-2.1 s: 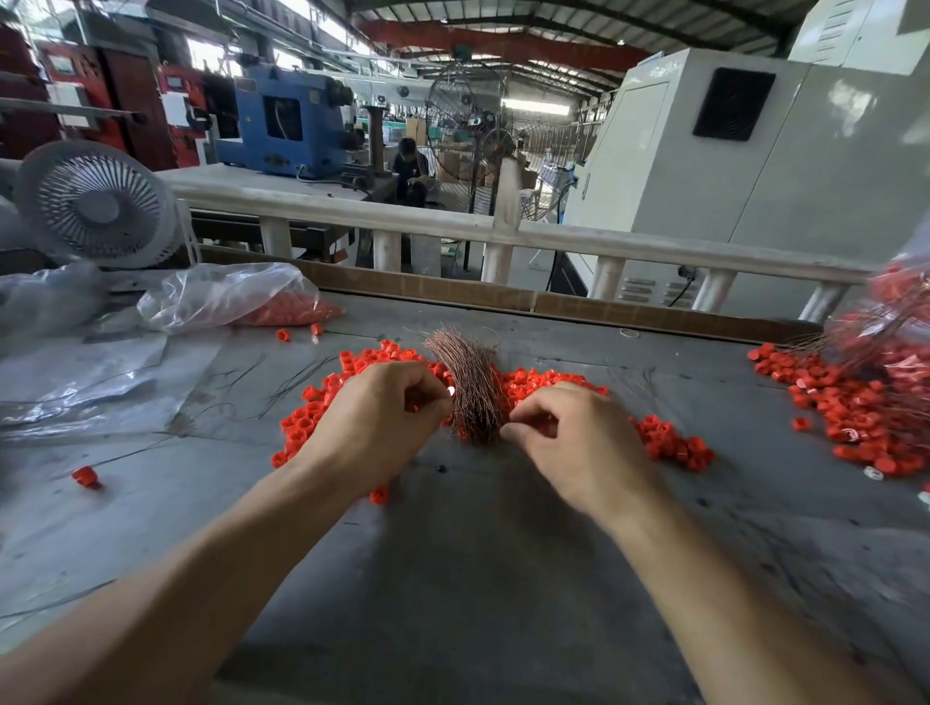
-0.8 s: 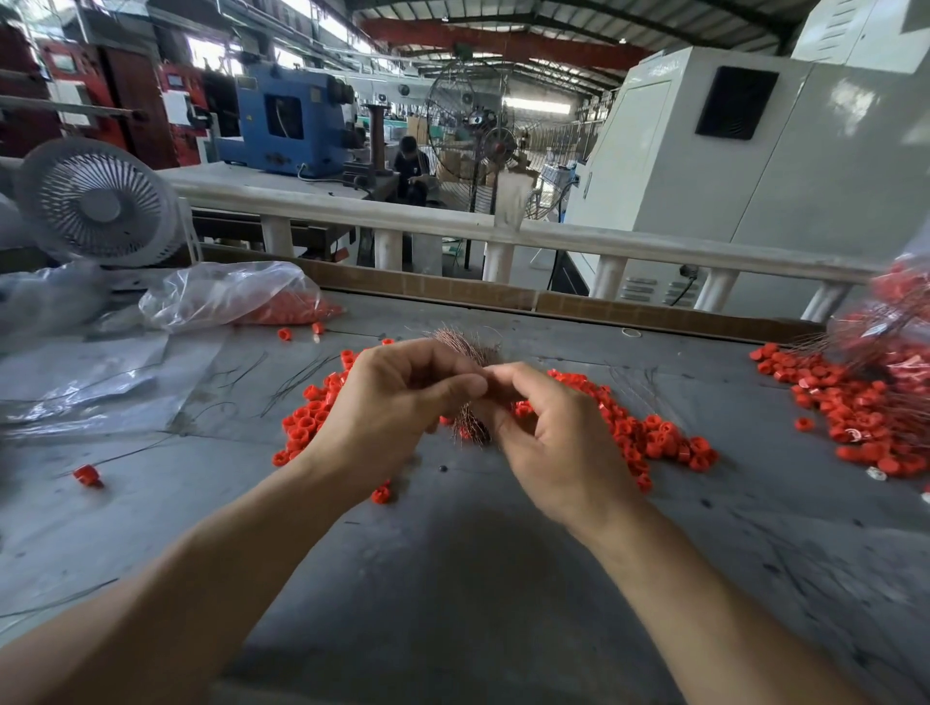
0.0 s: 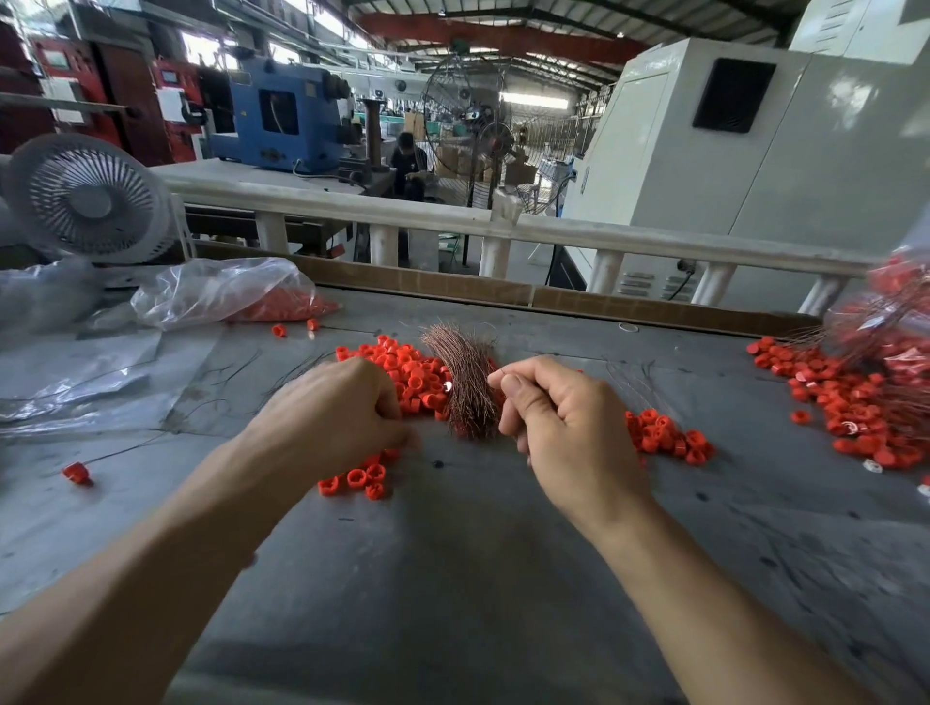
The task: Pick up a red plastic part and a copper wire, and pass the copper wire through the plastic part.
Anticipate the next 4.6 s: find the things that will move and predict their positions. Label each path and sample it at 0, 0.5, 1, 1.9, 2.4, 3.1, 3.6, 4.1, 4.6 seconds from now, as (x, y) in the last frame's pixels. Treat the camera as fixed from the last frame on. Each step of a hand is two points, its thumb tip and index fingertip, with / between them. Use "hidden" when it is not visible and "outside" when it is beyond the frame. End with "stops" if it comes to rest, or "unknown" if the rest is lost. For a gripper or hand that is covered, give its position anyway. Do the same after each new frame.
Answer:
left hand: (415, 430)/(390, 431) (454, 385)/(460, 366) (461, 376)/(471, 356) (457, 367)/(484, 360) (458, 360)/(482, 356) (459, 373)/(483, 358) (455, 372)/(482, 360) stops
right hand: (510, 377)/(493, 396) (503, 375)/(495, 373) (501, 373)/(492, 376) (492, 376)/(485, 383) (492, 375)/(488, 387) (494, 377)/(487, 387) stops

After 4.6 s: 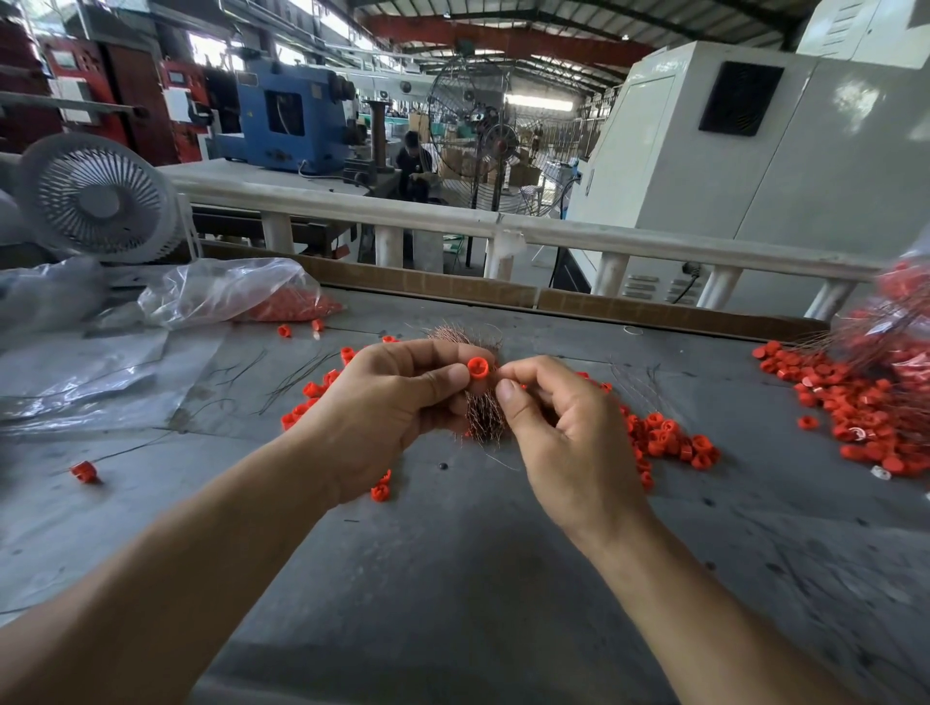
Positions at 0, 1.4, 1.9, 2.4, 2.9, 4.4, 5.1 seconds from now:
red plastic cap: (478, 366) (479, 363) (476, 363) (477, 366) (479, 371) (491, 383) (497, 374)
thin copper wire: (494, 378) (501, 374) (516, 369) (505, 370) (504, 374) hidden hidden
left hand: (462, 378)/(486, 367) (469, 366)/(489, 365) (465, 368)/(483, 366) (464, 372)/(481, 368) (467, 373)/(484, 372) (483, 387)/(496, 387) (481, 378)/(503, 390)
right hand: (504, 382)/(489, 387) (518, 406)/(496, 371) (561, 382)/(548, 364) (562, 416)/(554, 419) (544, 402)/(543, 411) (499, 393)/(494, 383) (502, 382)/(501, 373)

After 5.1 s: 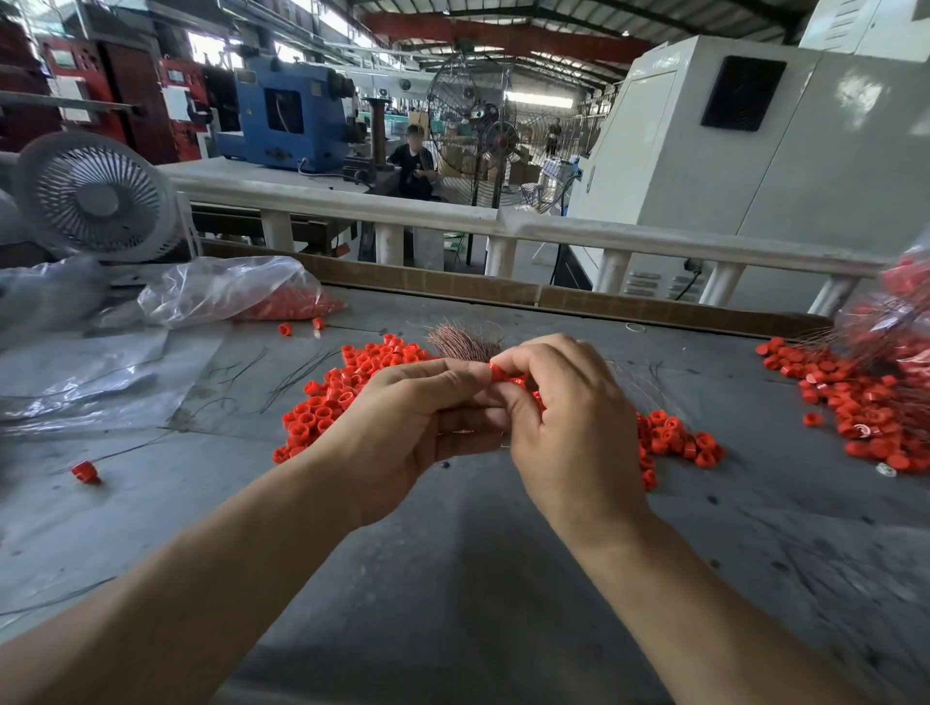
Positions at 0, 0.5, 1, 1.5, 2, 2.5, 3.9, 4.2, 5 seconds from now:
red plastic cap: (498, 372) (500, 378) (507, 372) (498, 370) (493, 394) (489, 413) (664, 384) (666, 394) (673, 425)
thin copper wire: hidden hidden hidden hidden hidden (465, 403) (624, 351) hidden hidden
left hand: (483, 376)/(504, 389) (480, 377)/(501, 394) (484, 372)/(498, 383) (476, 342)/(504, 379) (464, 363)/(479, 375) (441, 374)/(448, 384) (444, 369)/(455, 380) (440, 374)/(454, 379) (456, 391)/(468, 398)
right hand: (503, 380)/(502, 371) (505, 378)/(504, 380) (496, 381)/(492, 364) (482, 375)/(490, 356) (462, 418)/(463, 408) (480, 423)/(471, 411) (640, 373)/(644, 375) (675, 405)/(680, 429) (506, 419)/(519, 407)

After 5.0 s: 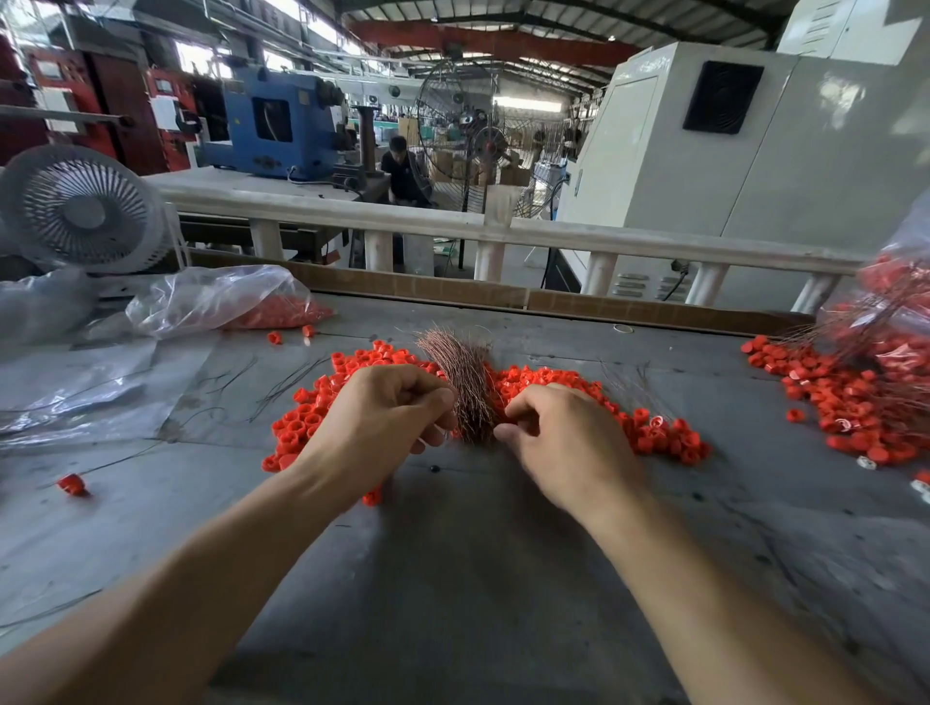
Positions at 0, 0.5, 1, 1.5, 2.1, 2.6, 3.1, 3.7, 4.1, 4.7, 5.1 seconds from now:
thin copper wire: hidden (492, 416) (484, 394) (473, 382) (474, 383) (472, 388) (473, 388) (466, 382) (473, 383) (469, 382) (463, 385)
left hand: (443, 395)/(455, 401) (476, 418)/(482, 423) (468, 418)/(477, 406) (470, 398)/(477, 399) (469, 388)/(470, 384) (465, 390)/(461, 387) (465, 389)/(462, 387) (448, 359)/(445, 367) (458, 368)/(463, 395) (443, 366)/(459, 387) (439, 363)/(448, 388)
right hand: (494, 422)/(506, 409) (508, 409)/(505, 417) (496, 387)/(495, 398) (481, 386)/(467, 372) (479, 389)/(478, 392) (474, 396)/(468, 404) (475, 396)/(472, 407) (481, 391)/(480, 400) (481, 393)/(479, 399) (477, 391)/(475, 401) (474, 396)/(468, 404)

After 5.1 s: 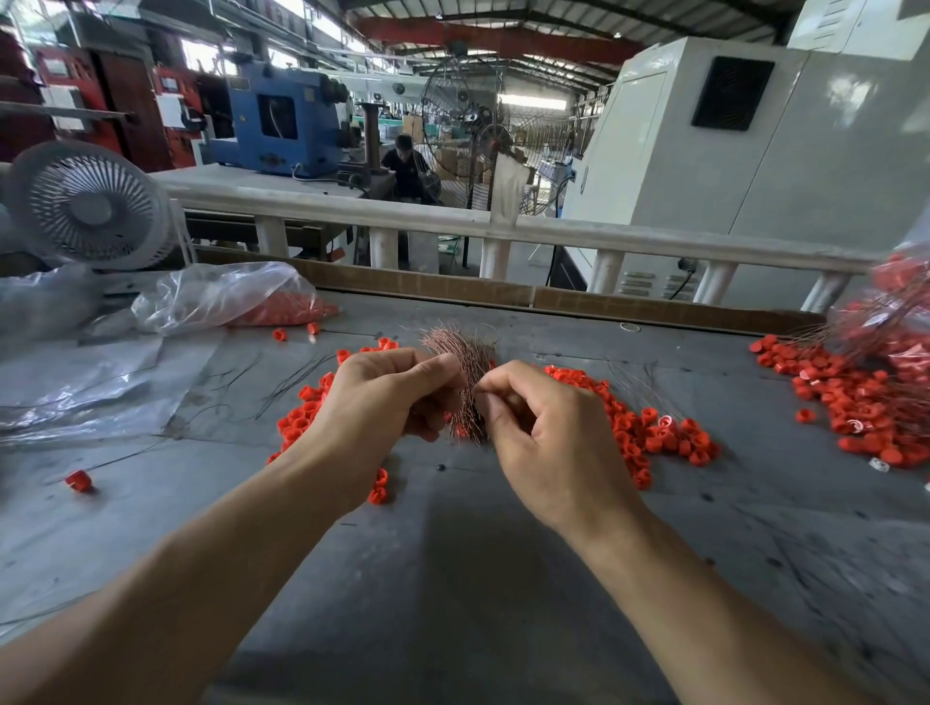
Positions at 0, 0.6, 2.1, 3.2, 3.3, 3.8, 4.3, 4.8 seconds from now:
left hand: (448, 361)/(457, 386) (409, 386)/(408, 395) (454, 382)/(455, 378) (467, 403)/(473, 364) (466, 400)/(469, 359) (466, 399)/(470, 355) (469, 400)/(470, 359) (469, 398)/(478, 371)

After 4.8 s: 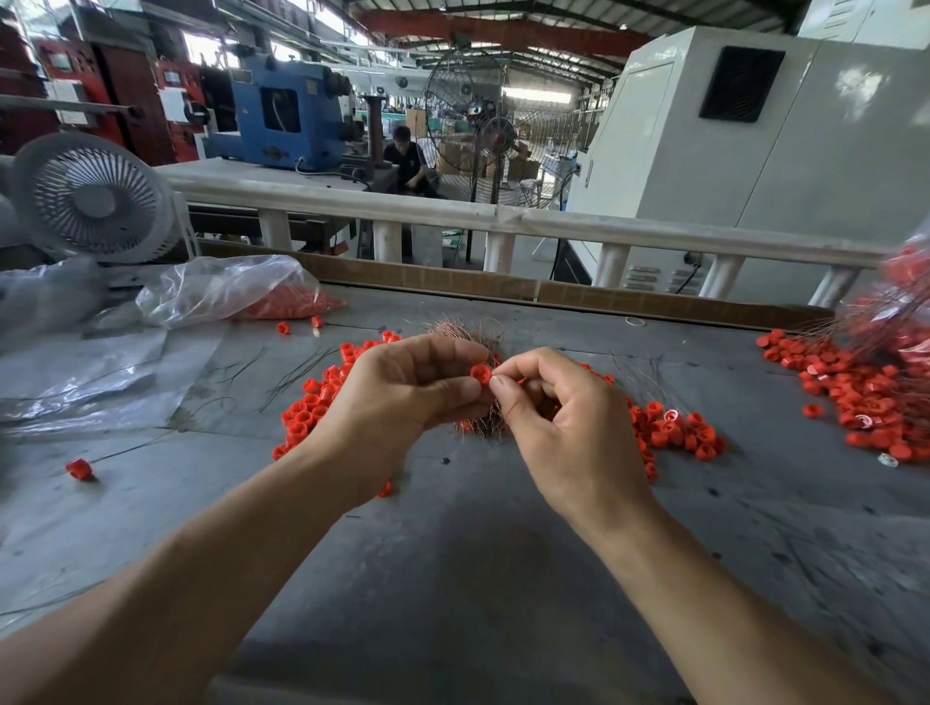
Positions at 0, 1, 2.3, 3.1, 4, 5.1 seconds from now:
red plastic cap: (481, 374) (477, 372) (483, 368) (482, 357) (470, 352) (486, 371)
thin copper wire: (491, 378) (488, 378) (502, 373) (501, 369) (499, 359) (507, 374)
left hand: (472, 391)/(481, 364) (470, 388)/(481, 364) (470, 380)/(489, 365) (475, 367)/(492, 358) (462, 357)/(473, 351) (479, 379)/(491, 372)
right hand: (497, 378)/(495, 388) (494, 380)/(493, 392) (516, 376)/(504, 375) (507, 382)/(493, 368) (597, 380)/(588, 385) (528, 362)/(532, 366)

